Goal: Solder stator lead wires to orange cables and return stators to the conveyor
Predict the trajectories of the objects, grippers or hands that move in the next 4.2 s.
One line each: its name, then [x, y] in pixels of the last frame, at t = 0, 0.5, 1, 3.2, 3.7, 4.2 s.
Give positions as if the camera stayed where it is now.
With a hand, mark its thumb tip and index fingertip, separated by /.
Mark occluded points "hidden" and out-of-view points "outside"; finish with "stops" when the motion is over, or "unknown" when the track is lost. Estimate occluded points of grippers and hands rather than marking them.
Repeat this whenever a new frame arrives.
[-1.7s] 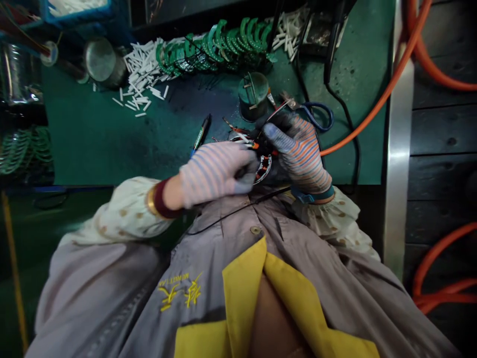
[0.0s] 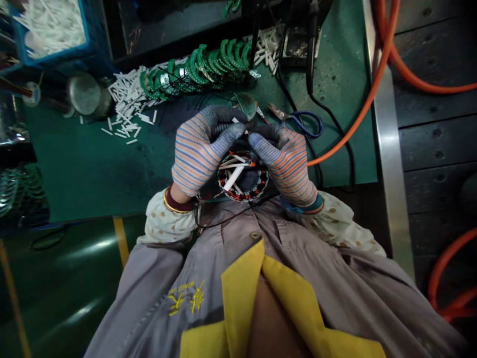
black soldering iron: [312, 42] [312, 42] [312, 42] [338, 34] [284, 156] [280, 149]
left hand: [248, 117]/[242, 120] [251, 116]/[245, 124] [261, 119]/[243, 126] [266, 142]/[258, 143] [267, 136]/[246, 145] [271, 146]/[246, 153]
right hand: [240, 134]/[243, 140] [240, 145]/[242, 147] [235, 139]/[245, 151] [339, 45]/[304, 70] [274, 146]/[265, 137] [264, 141]/[253, 134]

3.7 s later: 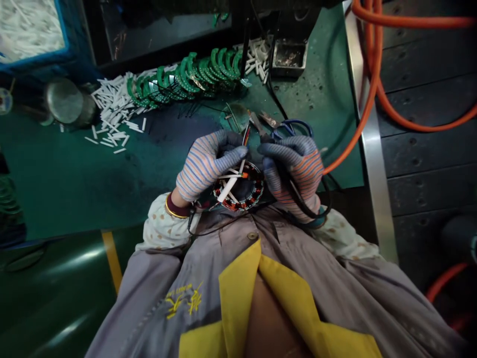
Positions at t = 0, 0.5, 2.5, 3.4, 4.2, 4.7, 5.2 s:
black soldering iron: [279, 167] [275, 161] [293, 156] [283, 162] [275, 126] [277, 143] [279, 164]
left hand: [262, 147]/[241, 154] [266, 157]/[241, 162] [232, 139]/[227, 139] [239, 138]/[221, 140] [237, 138]/[228, 136] [238, 143]/[232, 129] [234, 139]/[232, 134]
right hand: [269, 156]/[259, 146] [258, 150]/[248, 143] [268, 166]/[255, 163] [262, 178]/[252, 170] [245, 128]/[246, 121] unknown

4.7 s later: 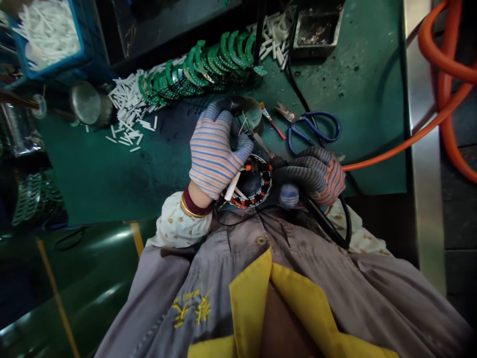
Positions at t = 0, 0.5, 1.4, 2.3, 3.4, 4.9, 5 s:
black soldering iron: [289, 150] [289, 174] [280, 152] [288, 173] [274, 145] [277, 143] [289, 166]
left hand: [249, 142]/[242, 126] [245, 137]/[242, 132] [244, 135]/[241, 127] [242, 133]/[232, 133] [248, 131]/[239, 130] [245, 121]/[236, 127] [242, 121]/[234, 125]

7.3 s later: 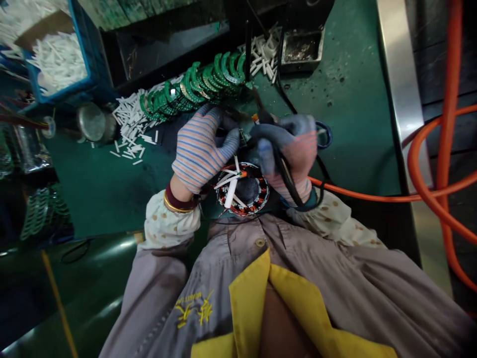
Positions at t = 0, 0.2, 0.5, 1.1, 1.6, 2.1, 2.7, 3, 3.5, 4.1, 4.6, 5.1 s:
black soldering iron: [274, 145] [276, 148] [263, 136] [284, 171] [282, 170] [281, 170] [283, 170] [283, 169] [360, 89] [319, 32] stops
blue-handled scissors: [319, 134] [319, 134] [319, 134] [319, 134] [319, 134] [319, 134] [319, 134] [319, 134] [319, 134] [297, 137] [295, 147] [273, 157]
curved green circuit board: [243, 134] [243, 134] [243, 134] [242, 135] [242, 135] [240, 134] [241, 135] [240, 134] [236, 130] [237, 129] [238, 127] [233, 125]
left hand: [237, 133]/[231, 135] [238, 133]/[231, 136] [236, 133]/[234, 136] [237, 136]/[229, 136] [236, 135]/[223, 138] [232, 132]/[227, 136] [232, 137]/[227, 136] [238, 136]/[228, 136] [230, 131]/[225, 131] [226, 130]/[225, 136] [240, 144]/[229, 141] [241, 139]/[229, 142]
right hand: [250, 146]/[248, 136] [257, 143]/[250, 134] [238, 131]/[239, 123] [261, 176]/[259, 168] [264, 176]/[258, 167] [254, 173]/[253, 169] [260, 172]/[255, 167] [267, 169]/[254, 163] [347, 90]/[327, 69] [300, 128]/[296, 121] [285, 151]/[279, 135] [274, 161]/[269, 143]

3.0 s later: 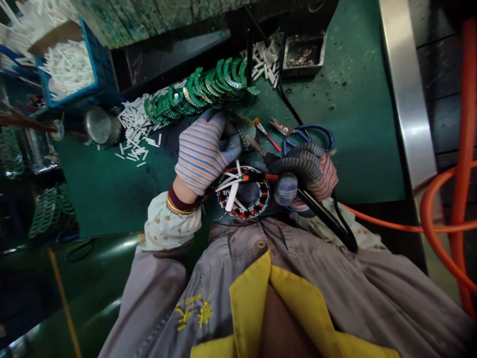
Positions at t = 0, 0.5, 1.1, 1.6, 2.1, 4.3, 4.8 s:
stator with orange cable: [243, 193] [242, 192] [246, 195] [232, 203] [232, 202] outside outside
black soldering iron: [285, 173] [364, 93] [320, 39] stops
blue-handled scissors: [302, 137] [302, 137] [297, 140] [298, 150] [276, 159] [304, 106] [304, 106]
curved green circuit board: [242, 137] [238, 134] [239, 133] [240, 132] [235, 130] hidden hidden
left hand: [240, 139]/[229, 139] [232, 135]/[227, 135] [227, 134]/[226, 140] [241, 148]/[231, 145] [242, 144]/[230, 146] unknown
right hand: [268, 173]/[256, 167] [350, 95]/[330, 74] [302, 131]/[299, 124] [287, 154]/[281, 138] [275, 164]/[271, 146] [449, 124]/[469, 130] outside

